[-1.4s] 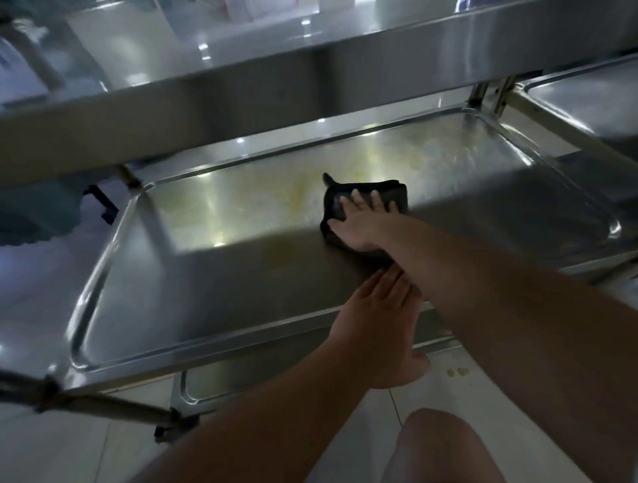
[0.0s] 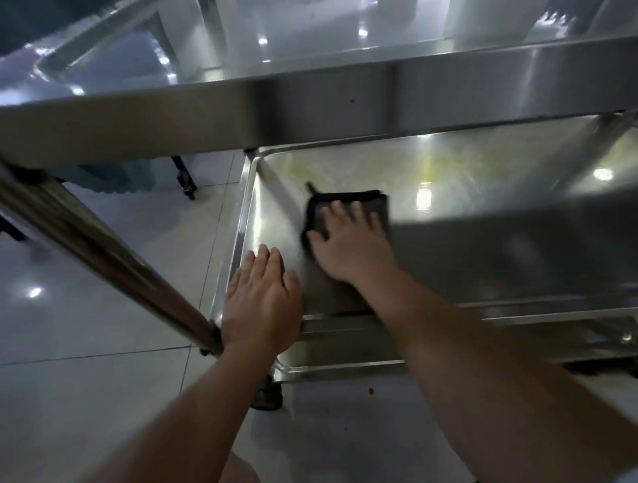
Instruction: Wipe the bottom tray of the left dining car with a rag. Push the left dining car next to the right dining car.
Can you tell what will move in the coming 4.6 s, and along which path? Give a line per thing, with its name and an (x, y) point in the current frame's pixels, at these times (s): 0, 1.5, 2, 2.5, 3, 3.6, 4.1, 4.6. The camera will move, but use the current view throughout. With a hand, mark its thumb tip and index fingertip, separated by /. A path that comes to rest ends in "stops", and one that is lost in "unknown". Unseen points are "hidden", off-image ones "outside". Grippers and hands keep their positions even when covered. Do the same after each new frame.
dark gray rag with black trim: (345, 221) (344, 300) outside hidden hidden hidden outside outside
left hand: (286, 268)/(270, 243) (282, 300)/(267, 280) outside unknown
right hand: (312, 229)/(325, 204) (352, 346)/(329, 287) outside/(420, 480) unknown

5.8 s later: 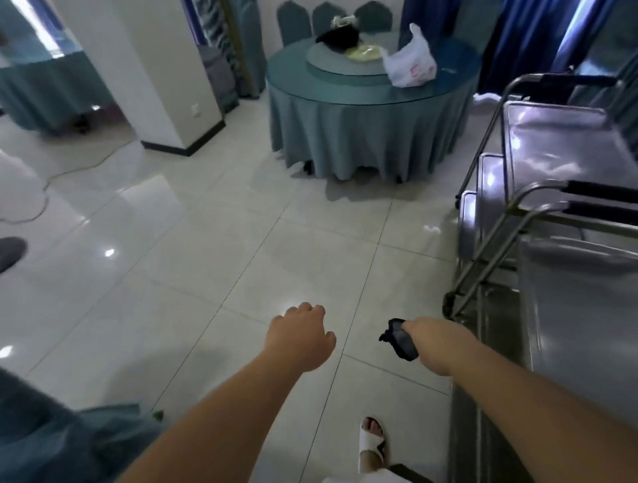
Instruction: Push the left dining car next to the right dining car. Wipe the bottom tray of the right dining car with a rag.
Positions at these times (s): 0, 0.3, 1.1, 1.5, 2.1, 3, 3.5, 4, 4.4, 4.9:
dark gray rag with black trim: (401, 340) (414, 283) (443, 248) (490, 263) (482, 275) (500, 293) (544, 330) (551, 326) (534, 299) (552, 314)
left hand: (330, 329)/(320, 315) (356, 268)/(346, 260) (424, 214)/(424, 212) (459, 219)/(461, 218) (469, 249)/(476, 250) (505, 271)/(494, 274) (503, 270)/(492, 270) stops
right hand: (425, 348)/(412, 340) (433, 288)/(427, 287) (448, 256)/(453, 253) (491, 269)/(496, 270) (473, 279)/(489, 282) (488, 282)/(502, 285) (538, 313)/(559, 326) (543, 312)/(564, 323) (519, 287)/(531, 290) (545, 299)/(565, 306)

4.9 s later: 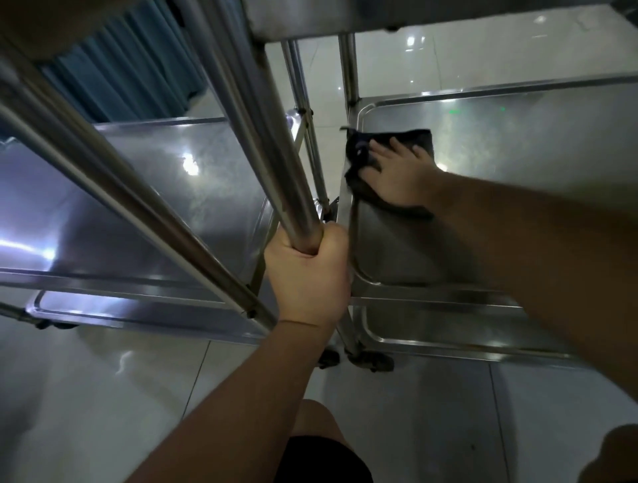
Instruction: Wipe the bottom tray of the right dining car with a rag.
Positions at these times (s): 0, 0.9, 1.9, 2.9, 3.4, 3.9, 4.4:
dark gray rag with black trim: (389, 167) (398, 262) outside outside outside outside outside
left hand: (334, 229)/(322, 256) (332, 227)/(333, 250) outside outside outside outside outside
right hand: (361, 170)/(362, 150) (379, 311)/(366, 258) outside outside outside outside outside

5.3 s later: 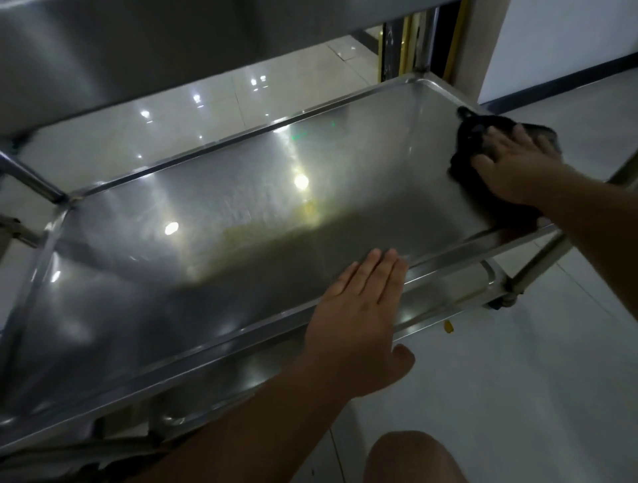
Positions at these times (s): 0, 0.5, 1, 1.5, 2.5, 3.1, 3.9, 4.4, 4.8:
dark gray rag with black trim: (503, 159) (401, 193) (302, 213) (338, 192) (147, 249) (180, 253) (190, 383) (221, 433) (202, 379)
left hand: (406, 342)/(400, 256) (392, 329)/(389, 249) (117, 327)/(94, 308) (110, 340)/(92, 303) (104, 340)/(89, 302) (90, 339)/(88, 306) (106, 347)/(87, 316) outside/(134, 442) outside/(149, 465)
right hand: (473, 155)/(481, 133) (380, 206)/(374, 183) (270, 231)/(277, 198) (301, 198)/(318, 173) (116, 283)/(131, 246) (140, 287)/(157, 246) (225, 412)/(173, 396) (239, 421)/(225, 428) (211, 375)/(204, 373)

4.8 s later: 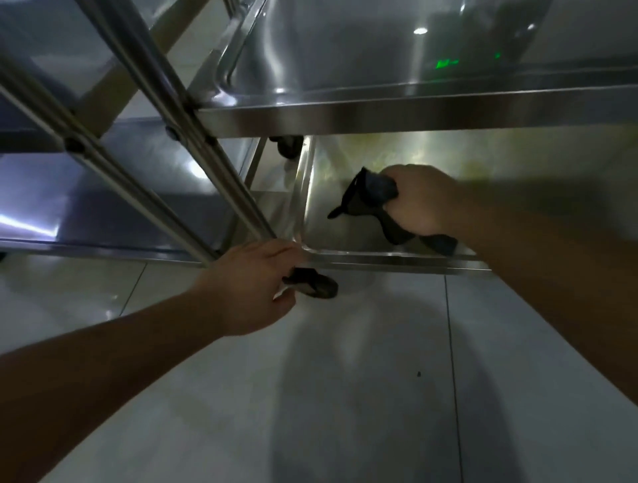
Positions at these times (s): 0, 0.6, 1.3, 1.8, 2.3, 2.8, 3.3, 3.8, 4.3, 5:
dark gray rag with black trim: (377, 204) (317, 212) (326, 200) (331, 165) (322, 194) (319, 207) (345, 232) (448, 237) (597, 245) outside
left hand: (290, 294)/(302, 260) (283, 223)/(273, 220) (286, 226)/(277, 231) (287, 227)/(276, 229) (288, 229)/(277, 232) (288, 228)/(281, 230) (289, 235)/(279, 236) (382, 316)/(380, 287) (459, 310)/(471, 261) outside
right hand: (392, 202)/(381, 199) (289, 235)/(291, 204) (299, 208)/(306, 179) (295, 173)/(313, 151) (300, 211)/(303, 183) (290, 226)/(297, 198) (337, 271)/(326, 237) (433, 273)/(422, 239) (581, 283)/(565, 243) outside

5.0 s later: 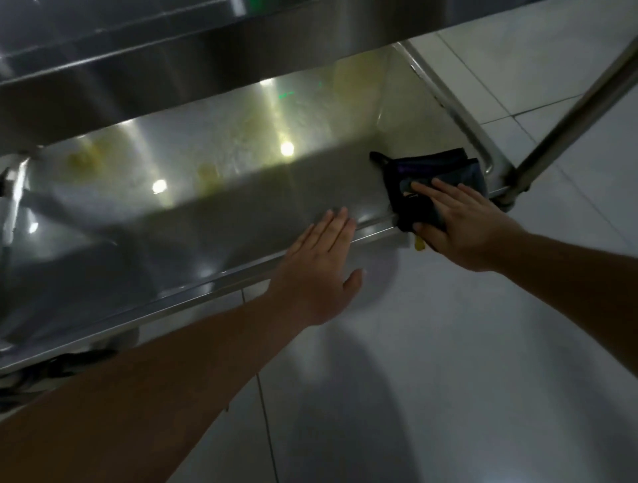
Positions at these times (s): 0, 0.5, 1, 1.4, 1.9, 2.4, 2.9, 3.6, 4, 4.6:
dark gray rag with black trim: (434, 189) (473, 167) (346, 147) (445, 118) (438, 141) (373, 143) (364, 151) (322, 163) (196, 185) (104, 211)
left hand: (360, 265)/(351, 212) (373, 266)/(368, 210) (376, 268)/(368, 211) (376, 270)/(368, 211) (375, 273)/(367, 214) (377, 275)/(368, 213) (231, 317)/(213, 262) (75, 310)/(72, 290) (82, 298)/(68, 278) (50, 317)/(26, 292)
right hand: (416, 222)/(411, 191) (433, 170)/(451, 147) (319, 168)/(321, 135) (414, 122)/(433, 97) (398, 146)/(417, 122) (344, 164)/(347, 128) (321, 164)/(340, 131) (276, 172)/(306, 146) (171, 214)/(181, 177) (56, 244)/(83, 204)

